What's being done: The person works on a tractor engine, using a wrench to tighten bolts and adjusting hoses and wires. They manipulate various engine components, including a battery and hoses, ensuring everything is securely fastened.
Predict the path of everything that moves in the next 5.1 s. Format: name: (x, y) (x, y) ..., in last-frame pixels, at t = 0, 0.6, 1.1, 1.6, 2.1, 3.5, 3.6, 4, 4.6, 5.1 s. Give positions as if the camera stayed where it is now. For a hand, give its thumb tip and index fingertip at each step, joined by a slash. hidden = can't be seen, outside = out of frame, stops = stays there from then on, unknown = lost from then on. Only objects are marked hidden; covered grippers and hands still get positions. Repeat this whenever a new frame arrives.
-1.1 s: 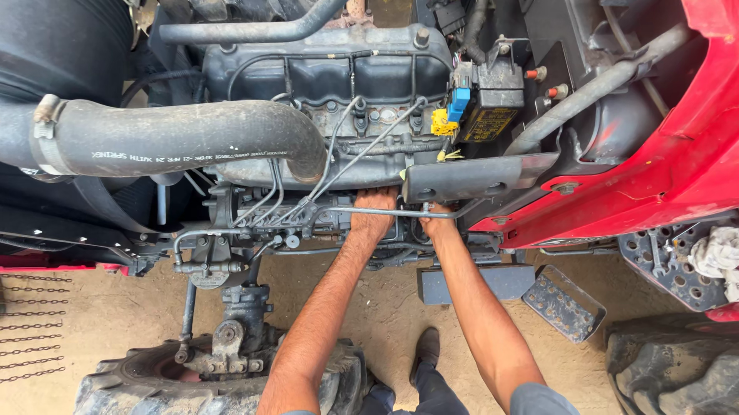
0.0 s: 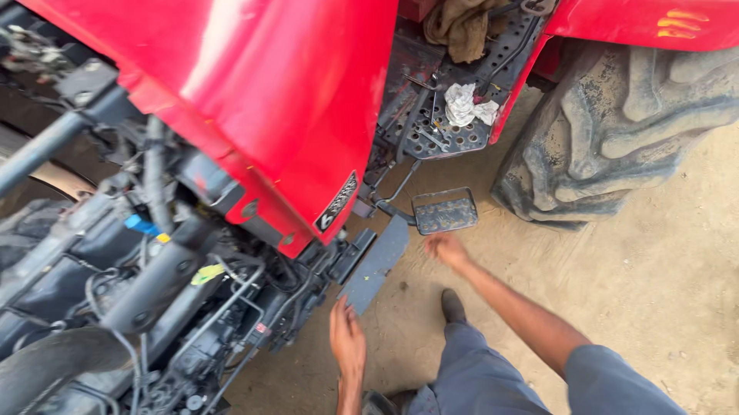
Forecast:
small open-end wrench with yellow band: (431, 138) (436, 129) (433, 119) (407, 227) (297, 379) hidden hidden hidden hidden hidden
larger open-end wrench with yellow band: (441, 131) (441, 131) (462, 120) (413, 205) (310, 336) hidden hidden (262, 297) (253, 303) (232, 314)
left hand: (351, 313)/(344, 295) (442, 147)/(438, 147) (447, 126)/(441, 134) (416, 239)/(413, 232) (312, 383)/(311, 371) (204, 326)/(203, 320) (204, 327)/(204, 320) (200, 329)/(200, 320) (200, 333)/(199, 328) (204, 329)/(202, 327)
right hand: (432, 243)/(422, 240) (444, 129)/(448, 119) (466, 119)/(465, 125) (428, 213)/(421, 218) (323, 346)/(319, 353) (238, 309)/(237, 305) (241, 310)/(240, 307) (256, 295)/(259, 292) (248, 307)/(247, 310) (221, 310)/(217, 303)

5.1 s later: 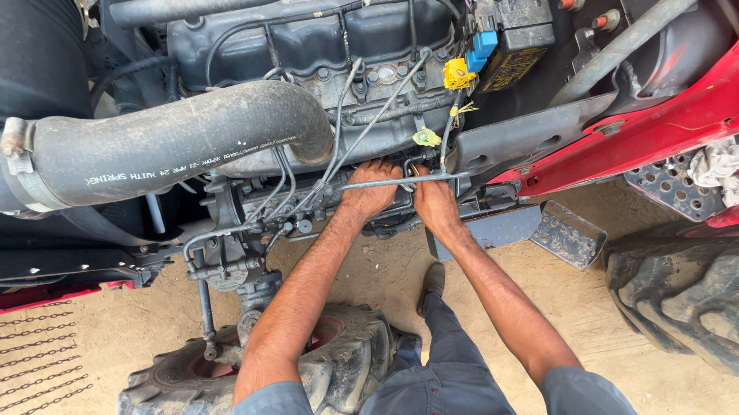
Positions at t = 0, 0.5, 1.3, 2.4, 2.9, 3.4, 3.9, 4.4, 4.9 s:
larger open-end wrench with yellow band: (410, 187) (411, 185) (413, 182) hidden (413, 185) (413, 192) (413, 199) (413, 205) (418, 198)
left hand: (390, 181)/(388, 177) (392, 181)/(391, 174) (390, 180)/(386, 177) (398, 183)/(388, 176) (393, 181)/(390, 175) (393, 179)/(390, 174) (391, 181)/(387, 175) (395, 191)/(393, 186) (401, 195)/(398, 192)
right hand: (420, 180)/(417, 170) (407, 189)/(407, 182) (416, 182)/(421, 181) (396, 189)/(398, 188) (416, 189)/(419, 186) (415, 173)/(422, 173) (402, 193)/(401, 190) (418, 199)/(411, 201) (420, 191)/(413, 191)

